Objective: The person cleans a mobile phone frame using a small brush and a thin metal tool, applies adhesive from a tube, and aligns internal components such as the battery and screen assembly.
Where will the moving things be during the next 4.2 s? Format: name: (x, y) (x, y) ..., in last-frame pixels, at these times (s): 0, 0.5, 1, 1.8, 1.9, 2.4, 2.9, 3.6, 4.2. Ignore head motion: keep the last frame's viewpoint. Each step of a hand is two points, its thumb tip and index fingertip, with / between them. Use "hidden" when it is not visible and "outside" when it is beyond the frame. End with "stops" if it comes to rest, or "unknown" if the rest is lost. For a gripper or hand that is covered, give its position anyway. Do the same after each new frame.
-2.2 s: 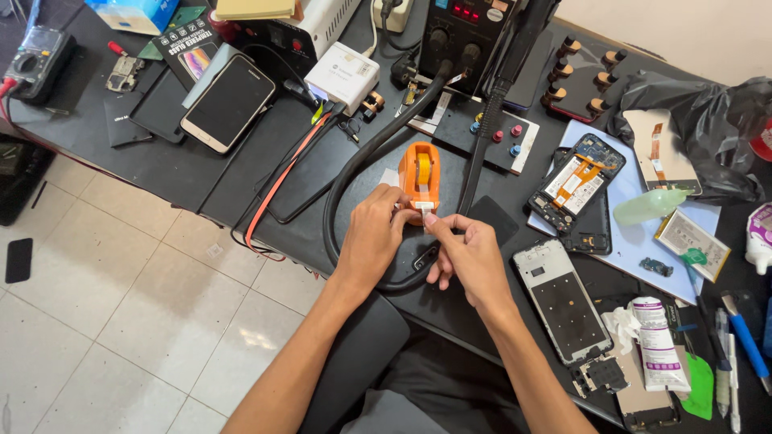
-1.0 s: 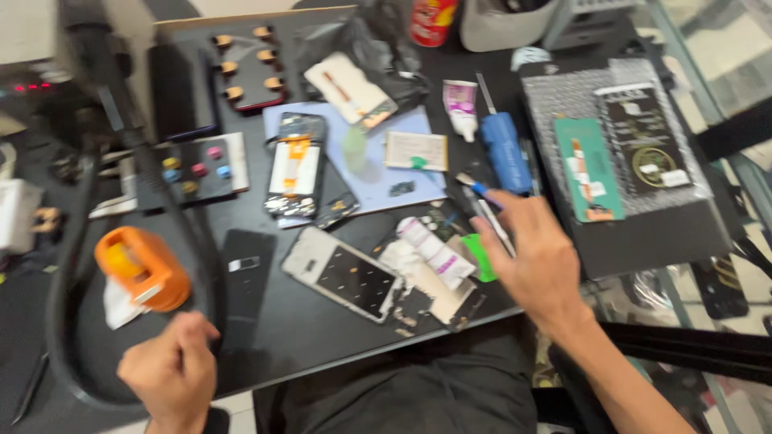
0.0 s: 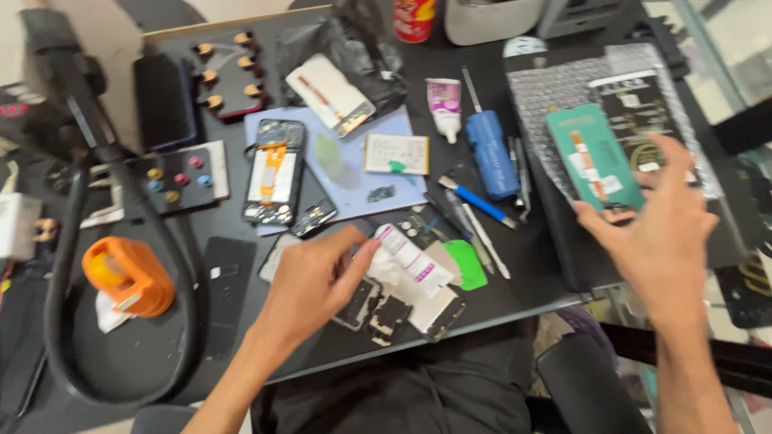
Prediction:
green-backed phone screen assembly: (594, 163) (387, 325) (339, 323) (358, 355) (357, 357) (355, 352) (343, 369) (265, 305) (268, 302)
small thin strip of tape: hidden hidden hidden hidden hidden (334, 282) (304, 273) (259, 261) (265, 260)
left hand: (374, 249)/(361, 253) (297, 261)/(334, 269) (351, 314)/(360, 300) (321, 295)/(309, 285) (327, 298)/(313, 291) (316, 292)/(316, 293) (322, 285)/(327, 288) (208, 258)/(216, 260) (229, 260)/(239, 260)
right hand: (575, 210)/(655, 134) (452, 367)/(416, 274) (387, 315)/(364, 230) (373, 327)/(347, 281) (375, 333)/(343, 293) (370, 317)/(349, 272) (361, 318)/(365, 243) (294, 261)/(300, 198) (291, 262)/(282, 220)

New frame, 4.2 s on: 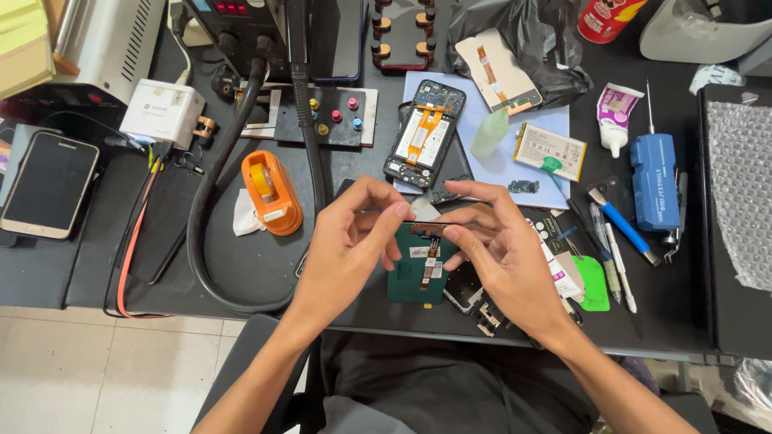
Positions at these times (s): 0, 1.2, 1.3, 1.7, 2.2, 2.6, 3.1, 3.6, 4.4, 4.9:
small thin strip of tape: (427, 222) (435, 232) stops
left hand: (401, 211)/(403, 213) (410, 228)/(412, 230) (410, 229)/(412, 230) (411, 229)/(413, 232) stops
right hand: (450, 232)/(449, 188) (462, 232)/(458, 228) (464, 232)/(461, 227) (463, 237)/(461, 233) stops

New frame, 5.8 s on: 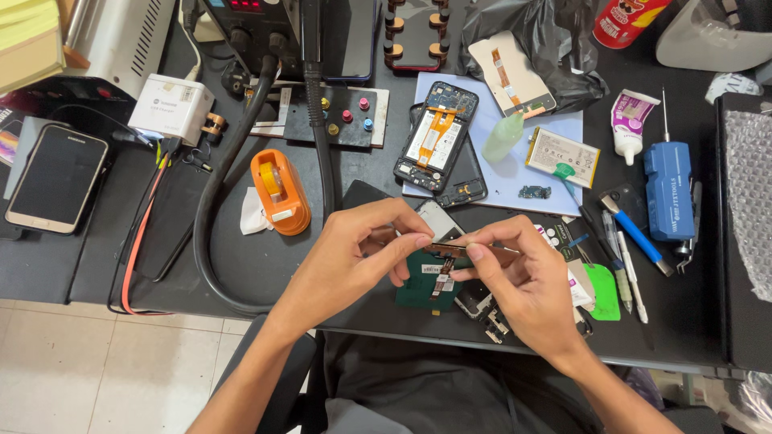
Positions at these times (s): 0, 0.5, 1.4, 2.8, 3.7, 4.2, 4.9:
green-backed phone screen assembly: (431, 276) (430, 278) (430, 280) (429, 280) (430, 281) (432, 281) (460, 325)
small thin strip of tape: (449, 245) (447, 248) (448, 250) (446, 250) (443, 250) (448, 245) (518, 254)
left hand: (422, 241)/(423, 244) (419, 246)/(421, 245) (420, 248)/(422, 248) (420, 251)/(419, 250) (412, 248)/(417, 250) (430, 269)/(430, 259) (464, 287)/(481, 276)
right hand: (477, 250)/(478, 244) (476, 254)/(476, 246) (476, 256)/(476, 248) (474, 256)/(473, 248) (470, 258)/(467, 251) (474, 253)/(474, 247) (541, 248)/(519, 233)

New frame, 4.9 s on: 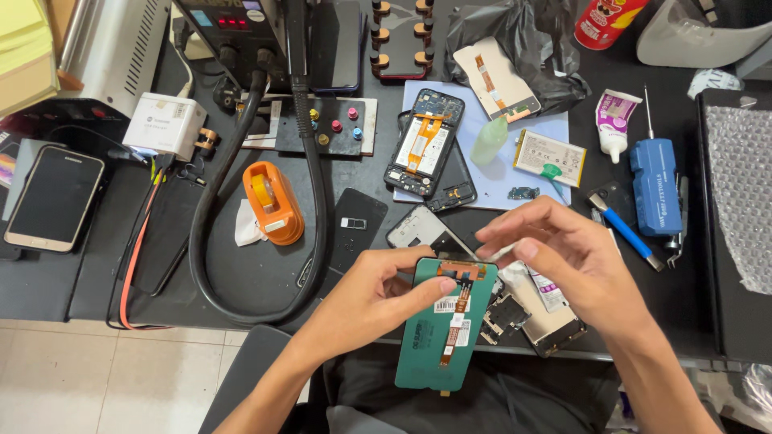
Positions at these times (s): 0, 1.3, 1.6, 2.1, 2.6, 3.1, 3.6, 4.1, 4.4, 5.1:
green-backed phone screen assembly: (445, 324) (445, 332) (447, 327) (445, 332) (453, 347) (456, 354) (498, 350) outside outside (762, 218)
left hand: (448, 287)/(465, 275) (450, 297)/(463, 289) (456, 292)/(460, 292) (457, 294)/(468, 291) (470, 314)/(465, 310) (469, 310)/(474, 314) (480, 278)/(495, 306) (521, 237)/(552, 260) (535, 251)/(558, 263) (393, 226)/(407, 228)
right hand: (522, 245)/(501, 233) (522, 274)/(505, 258) (480, 278)/(473, 267) (493, 288)/(468, 272) (462, 298)/(489, 308) (488, 296)/(477, 298) (564, 311)/(549, 284) outside outside (746, 287)/(747, 290)

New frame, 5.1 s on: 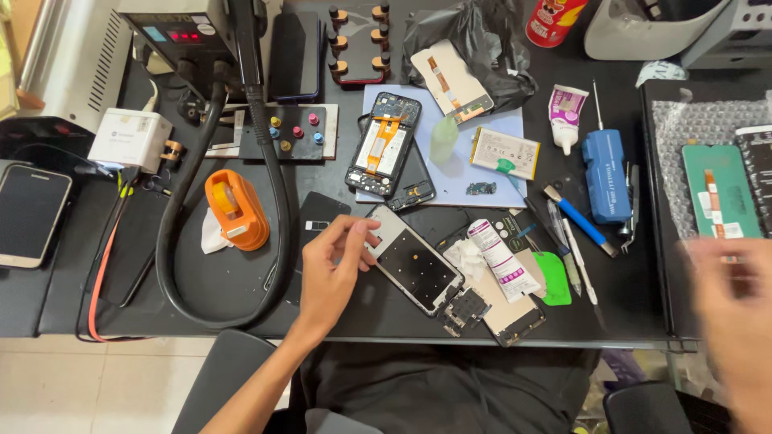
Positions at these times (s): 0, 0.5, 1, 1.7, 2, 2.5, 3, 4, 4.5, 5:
white and purple adhesive tube: (503, 259) (497, 254) (469, 330) (468, 328) (466, 308) (511, 279) stops
silver and black phone frame: (410, 259) (410, 259) (410, 259) (410, 259) (410, 259) (410, 259) (410, 259) (390, 252) (415, 300) (430, 317)
blue-handled metal pry tool: (580, 221) (580, 221) (580, 221) (580, 221) (580, 221) (580, 221) (575, 209) (614, 207) (635, 226) (507, 247)
left hand: (362, 228)/(377, 228) (426, 305)/(413, 308) (428, 304)/(427, 283) (425, 300)/(424, 296) (433, 278)/(418, 285) (357, 268)/(385, 200) (350, 254)/(400, 202) (354, 281)/(368, 209) (364, 269)/(428, 226) (383, 277)/(443, 252)
right hand: (700, 270)/(704, 273) (483, 262)/(500, 223) (461, 344)/(442, 311) (457, 352)/(450, 300) (470, 330)/(474, 284) (517, 280)/(532, 245) (577, 224)/(587, 209) (609, 209)/(638, 192) (618, 221)/(635, 209) (477, 253)/(471, 241)

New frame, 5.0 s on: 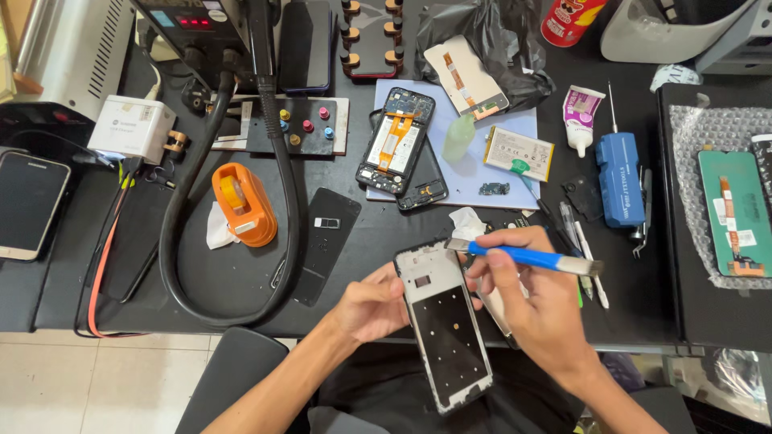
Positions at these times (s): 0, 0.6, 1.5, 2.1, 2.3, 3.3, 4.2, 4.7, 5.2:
silver and black phone frame: (443, 325) (449, 332) (445, 331) (448, 329) (431, 343) (424, 359) (437, 358) (439, 360) (430, 362)
blue-handled metal pry tool: (523, 256) (479, 302) (483, 285) (489, 279) (548, 240) (568, 229) (505, 329) (555, 209) (548, 243)
left hand: (397, 283)/(455, 258) (410, 296)/(447, 271) (409, 307)/(444, 262) (413, 309)/(445, 259) (385, 306)/(449, 270) (373, 327)/(457, 299) (394, 327)/(457, 289) (396, 329)/(464, 290) (381, 332)/(464, 300)
right hand: (493, 261)/(487, 248) (452, 294)/(447, 276) (456, 285)/(448, 272) (459, 280)/(455, 267) (517, 238)/(523, 239) (545, 236)/(572, 226) (473, 323)/(486, 313) (555, 226)/(562, 210) (525, 255)/(520, 219)

